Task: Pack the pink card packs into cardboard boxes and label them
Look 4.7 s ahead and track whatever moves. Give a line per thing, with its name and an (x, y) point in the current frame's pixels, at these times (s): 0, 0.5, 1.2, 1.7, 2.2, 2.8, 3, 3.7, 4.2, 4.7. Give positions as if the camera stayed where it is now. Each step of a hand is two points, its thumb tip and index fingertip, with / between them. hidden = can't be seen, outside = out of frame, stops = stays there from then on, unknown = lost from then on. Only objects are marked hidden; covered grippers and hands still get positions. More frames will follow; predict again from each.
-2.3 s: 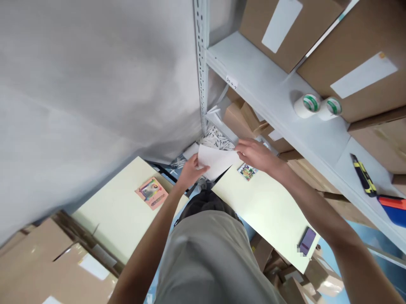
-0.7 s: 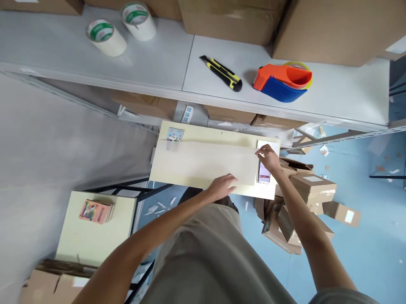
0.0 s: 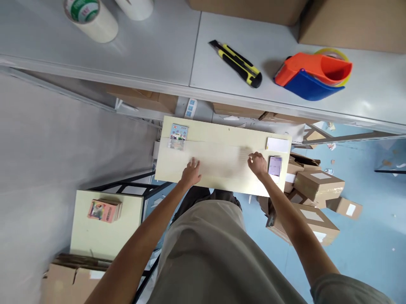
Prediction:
white foam wrapping sheet: (209, 162) (222, 167) (222, 166) (220, 168) (193, 161) (193, 161) (193, 161) (192, 157) stops
pink card pack with blue illustrated front: (178, 137) (178, 137) (180, 136) (170, 122) (211, 164) (238, 164) (238, 164) (234, 162) stops
left hand: (200, 175)/(200, 161) (186, 165)/(191, 162) (175, 139)/(172, 135) (162, 125)/(161, 125) (206, 161)/(206, 162) (234, 163)/(231, 163) (233, 163)/(231, 163) (228, 160)/(228, 162) (227, 164)/(227, 165) (221, 164)/(223, 162)
right hand: (250, 158)/(247, 156) (186, 153)/(186, 159) (181, 151)/(183, 160) (181, 151)/(182, 158) (225, 159)/(217, 166) (253, 171)/(251, 170) (256, 176)/(258, 175) (232, 176)/(230, 176) (239, 164)/(239, 162) (237, 154)/(239, 156)

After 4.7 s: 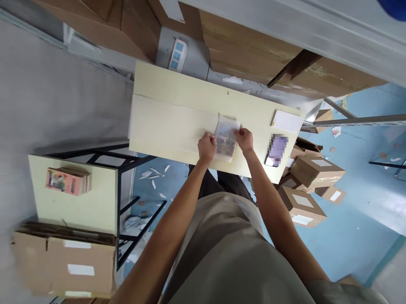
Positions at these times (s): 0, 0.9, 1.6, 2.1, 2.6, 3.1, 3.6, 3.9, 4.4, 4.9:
white foam wrapping sheet: (181, 128) (177, 122) (172, 123) (173, 121) (154, 123) stops
pink card pack with blue illustrated front: (226, 138) (217, 134) (204, 136) stops
yellow and black utility knife: outside outside outside outside outside outside (225, 131) (211, 156) (195, 126) (194, 124)
left hand: (212, 139)/(215, 138) (220, 149)/(218, 138) (205, 150)/(204, 156) (207, 158)/(207, 162) (223, 57)/(227, 47) outside (192, 143)/(197, 127) (194, 142)/(198, 127) (186, 131)/(192, 116) (186, 130)/(192, 115)
right hand: (233, 130)/(236, 133) (207, 132)/(209, 123) (208, 120)/(207, 117) (217, 118)/(213, 116) (241, 38)/(228, 35) outside (218, 144)/(228, 128) (206, 160)/(214, 154) (191, 132)/(198, 120) (192, 131)/(196, 115)

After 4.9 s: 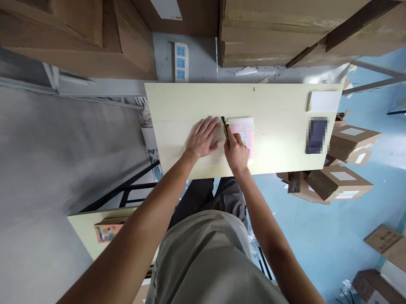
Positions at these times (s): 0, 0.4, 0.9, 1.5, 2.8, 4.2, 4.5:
pink card pack with blue illustrated front: (242, 136) (242, 136) (242, 136) (242, 136) (242, 136) (256, 141) (263, 140)
yellow and black utility knife: (226, 133) (226, 138) (228, 152) (228, 177) hidden hidden hidden
right hand: (228, 141)/(228, 122) (229, 146)/(227, 129) (231, 162)/(229, 147) (233, 187)/(228, 173) unknown

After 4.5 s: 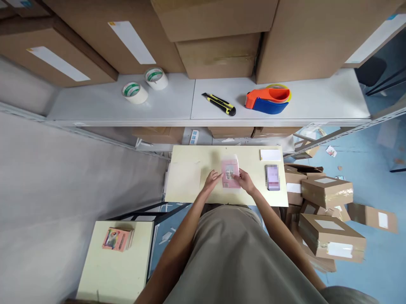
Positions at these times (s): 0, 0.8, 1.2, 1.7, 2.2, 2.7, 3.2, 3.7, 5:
pink card pack with blue illustrated front: (228, 175) (231, 168) (228, 175) (226, 176) (224, 177) (218, 177) (203, 179) (184, 174) (183, 167)
left hand: (224, 174)/(219, 170) (228, 182)/(230, 179) (224, 178)/(219, 169) (215, 180)/(217, 173) (220, 180)/(215, 172) (218, 181)/(217, 174) (195, 184)/(198, 176) (177, 180)/(179, 173) (109, 284)/(126, 276)

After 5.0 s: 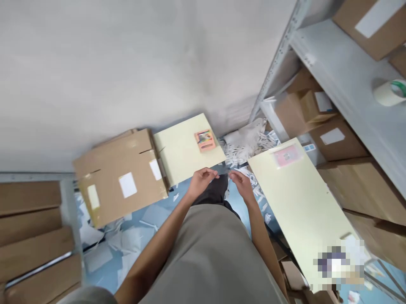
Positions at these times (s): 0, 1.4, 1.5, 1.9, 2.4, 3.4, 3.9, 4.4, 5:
bunch of large flattened cardboard boxes: (121, 177) (56, 198) (22, 205) outside (58, 199) (38, 199) (71, 191) (40, 182) (39, 177)
small cardboard box with white labels: hidden hidden hidden hidden hidden hidden hidden (96, 188) (119, 184)
left hand: (218, 171)/(215, 175) (93, 218)/(102, 207) (60, 218)/(73, 207) outside (87, 221)/(97, 217) (35, 216)/(45, 216) (89, 217)/(91, 210) (20, 203)/(33, 195) (10, 200)/(23, 191)
right hand: (231, 174)/(230, 171) (146, 189)/(151, 194) (144, 187)/(147, 191) (142, 201)/(144, 206) (133, 200)/(139, 202) (147, 198)/(150, 199) (123, 193)/(129, 193) (119, 193)/(129, 194) (153, 191)/(154, 193)

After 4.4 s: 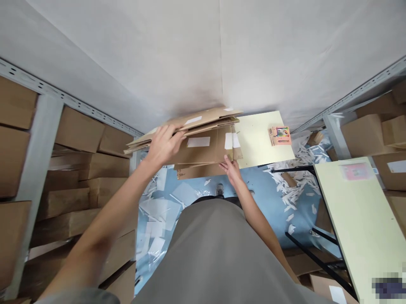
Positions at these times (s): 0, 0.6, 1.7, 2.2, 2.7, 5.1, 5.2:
bunch of large flattened cardboard boxes: (187, 126) (186, 123) (205, 146) (219, 140) (219, 140) hidden hidden
small cardboard box with white labels: (206, 145) (208, 149) hidden (339, 222) (381, 237) outside outside
left hand: (184, 137)/(187, 135) (183, 132)/(186, 129) (208, 179)/(214, 180) (299, 167)/(297, 154) (356, 184)/(350, 180) outside outside
right hand: (224, 155)/(226, 159) (234, 164)/(234, 166) unknown

